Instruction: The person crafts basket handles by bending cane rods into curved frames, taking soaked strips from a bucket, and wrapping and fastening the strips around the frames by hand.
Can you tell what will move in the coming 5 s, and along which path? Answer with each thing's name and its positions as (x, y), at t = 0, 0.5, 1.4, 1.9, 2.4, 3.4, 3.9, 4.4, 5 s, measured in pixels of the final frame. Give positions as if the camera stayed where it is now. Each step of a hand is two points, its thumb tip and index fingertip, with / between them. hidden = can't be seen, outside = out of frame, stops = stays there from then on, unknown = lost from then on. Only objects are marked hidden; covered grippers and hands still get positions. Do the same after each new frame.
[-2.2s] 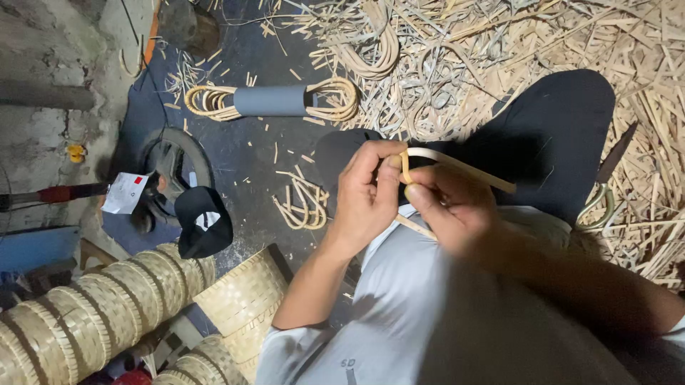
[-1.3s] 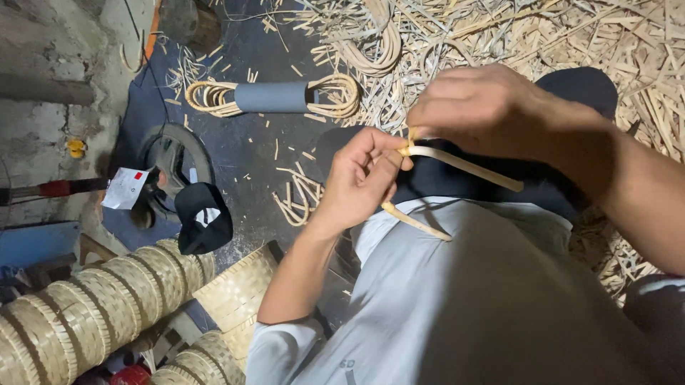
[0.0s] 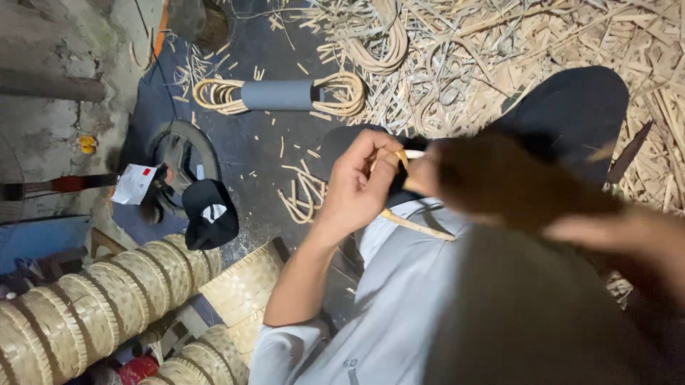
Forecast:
U-shaped cane handle frame: (411, 154) (414, 159) (412, 159) (392, 163) (408, 156) (391, 130) (406, 143) (409, 130) (423, 144)
thin yellow binding strip: (404, 160) (400, 159) (404, 172) (398, 162) (400, 175) (396, 148) (399, 136) (403, 142) (417, 144)
left hand: (394, 156)/(400, 149) (395, 162)/(400, 152) (391, 165)/(398, 156) (390, 165)/(396, 153) (389, 160)/(396, 154) (369, 136)/(378, 127) (388, 149)/(388, 144) (389, 137)/(393, 128) (406, 150)/(412, 143)
right hand: (424, 182)/(437, 178) (412, 164)/(412, 162) (413, 189)/(410, 188) (423, 180)/(423, 167) (416, 199)/(405, 183) (411, 171)/(410, 175) (412, 135)/(413, 122) (418, 166)/(406, 159) (435, 144)/(430, 144)

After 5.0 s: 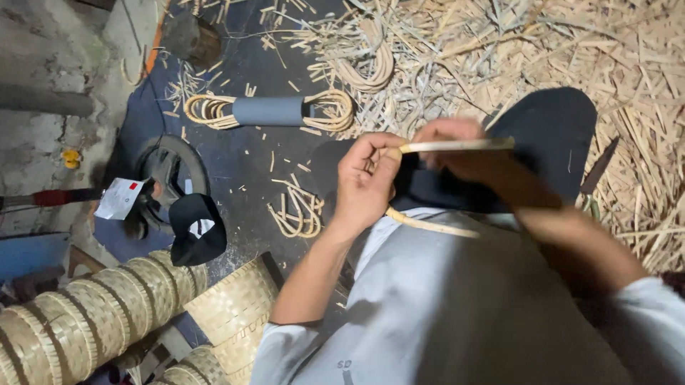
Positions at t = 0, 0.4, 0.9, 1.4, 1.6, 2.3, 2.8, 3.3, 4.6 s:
U-shaped cane handle frame: (411, 148) (399, 155) (414, 138) (417, 140) (425, 156) (431, 135) (428, 158) (413, 164) (419, 170)
thin yellow binding strip: (405, 149) (401, 152) (415, 152) (417, 155) (421, 146) (424, 149) (427, 157) (412, 175) (416, 154)
left hand: (395, 153)/(400, 147) (396, 156)/(395, 148) (394, 148)/(401, 137) (396, 146)/(403, 140) (411, 159)/(416, 152) (408, 149)/(415, 133) (414, 163)/(427, 150) (394, 170)/(402, 159) (403, 173)/(409, 170)
right hand: (422, 148)/(417, 148) (422, 155)/(418, 150) (424, 160)/(410, 149) (432, 166)/(424, 170) (430, 134)/(424, 126) (430, 161)/(433, 154) (448, 162)/(451, 154) (440, 206)/(443, 217) (437, 138)/(419, 137)

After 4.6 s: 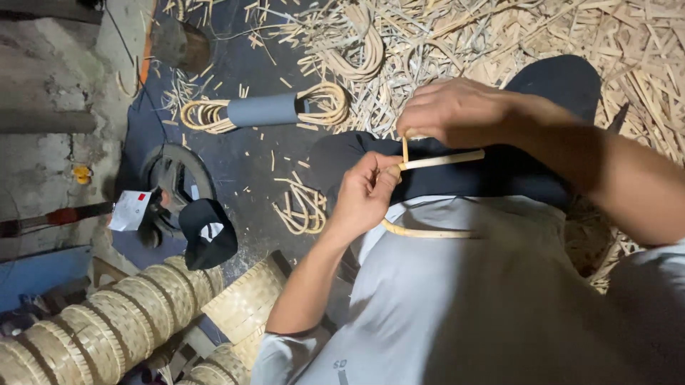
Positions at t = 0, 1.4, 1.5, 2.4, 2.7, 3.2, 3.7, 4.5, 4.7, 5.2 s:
U-shaped cane handle frame: (411, 165) (412, 168) (412, 175) (423, 156) (418, 159) (404, 163) (410, 147) (421, 150) (431, 170) (431, 175)
thin yellow binding strip: (406, 149) (404, 169) (406, 174) (444, 195) (413, 162) (402, 166) (413, 156) (426, 165) (431, 141) (438, 144)
left hand: (395, 169)/(401, 165) (397, 170)/(402, 166) (400, 171)/(403, 168) (410, 186)/(411, 162) (407, 169)/(399, 155) (393, 174)/(393, 164) (401, 161)/(398, 149) (401, 159)/(409, 148) (418, 173)/(427, 166) (416, 180)/(421, 171)
right hand: (425, 131)/(407, 131) (426, 162)/(419, 157) (425, 163)/(416, 155) (447, 180)/(430, 171) (436, 170)/(430, 172) (453, 129)/(448, 122) (414, 176)/(416, 172) (444, 184)/(440, 175) (438, 153)/(441, 145) (445, 157)/(435, 134)

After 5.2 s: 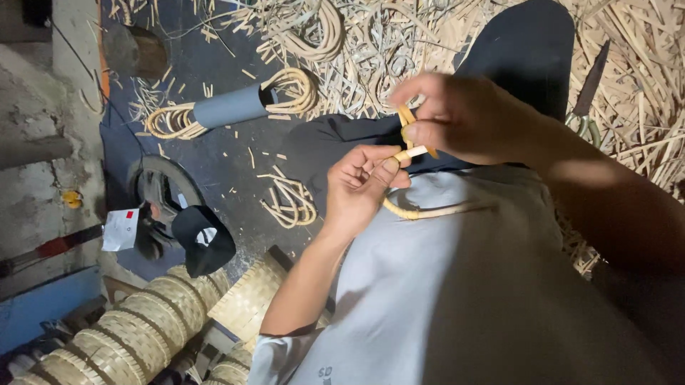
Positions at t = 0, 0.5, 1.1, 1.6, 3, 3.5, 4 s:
U-shaped cane handle frame: (409, 154) (407, 159) (405, 165) (411, 159) (414, 168) stops
thin yellow binding strip: (408, 121) (409, 153) (416, 146) (410, 130) (430, 146) (406, 166) (429, 154)
left hand: (393, 162)/(397, 151) (393, 164)/(400, 155) (397, 168)/(402, 158) (392, 170)/(399, 160) (399, 175)/(405, 165) stops
right hand: (417, 135)/(404, 110) (418, 166)/(396, 140) (407, 153)/(405, 146) (417, 121)/(410, 112) (429, 123)/(428, 123) (455, 143)/(430, 149) (441, 139)/(451, 122)

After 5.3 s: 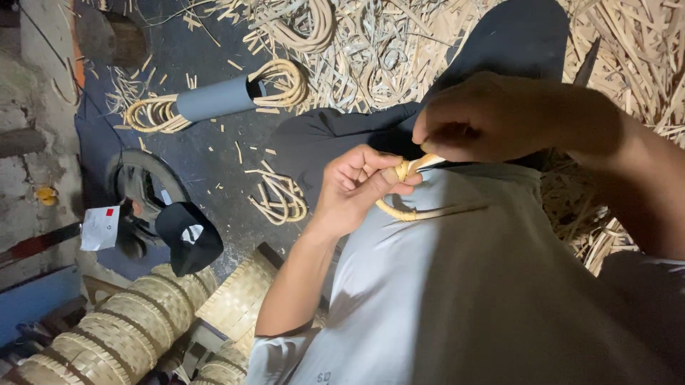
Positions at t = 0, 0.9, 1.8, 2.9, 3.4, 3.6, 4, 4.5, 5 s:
U-shaped cane handle frame: (407, 168) (404, 173) (402, 169) (404, 166) (401, 161) (403, 161) (393, 162) stops
thin yellow binding strip: (417, 163) (404, 173) (402, 169) (405, 158) (401, 160) (407, 158) (403, 157) (402, 158) (395, 157)
left hand: (392, 172)/(397, 164) (394, 175)/(398, 166) (393, 171)/(398, 161) (394, 169)/(399, 161) (391, 164)/(396, 157) (396, 164)/(401, 155) (400, 167)/(398, 158) (396, 168)/(398, 155) (376, 168)/(385, 154)
right hand: (432, 149)/(429, 143) (419, 183)/(431, 169) (401, 197)/(407, 157) (411, 143)/(425, 145) (419, 154)/(426, 158) (423, 164)/(434, 168) (418, 162)/(427, 165) (415, 172)/(426, 175) (410, 168)/(411, 160)

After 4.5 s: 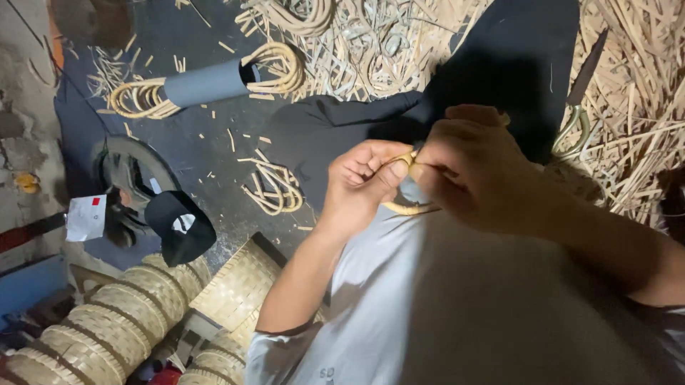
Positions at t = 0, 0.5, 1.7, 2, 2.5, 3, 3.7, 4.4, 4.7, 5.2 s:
U-shaped cane handle frame: (402, 159) (398, 161) (387, 139) (405, 142) (403, 139) (409, 150) (402, 149) (407, 141) (387, 133) (410, 130)
thin yellow binding strip: (410, 157) (403, 156) (395, 125) (407, 137) (403, 125) (412, 146) (405, 153) (407, 138) (391, 123) (400, 106)
left hand: (401, 167)/(404, 153) (381, 166)/(391, 152) (376, 148)/(381, 133) (392, 159)/(393, 142) (393, 156)/(395, 139) (403, 163)/(404, 149) (394, 158)/(395, 144) (397, 149)/(396, 145) (383, 147)/(373, 139) (403, 155)/(395, 137)
right hand: (425, 172)/(436, 175) (419, 168)/(421, 160) (411, 176)/(392, 163) (413, 165)/(417, 137) (412, 155)/(409, 140) (415, 162)/(417, 159) (418, 168)/(415, 166) (414, 153)/(428, 156) (423, 146)/(423, 140) (413, 146)/(406, 136)

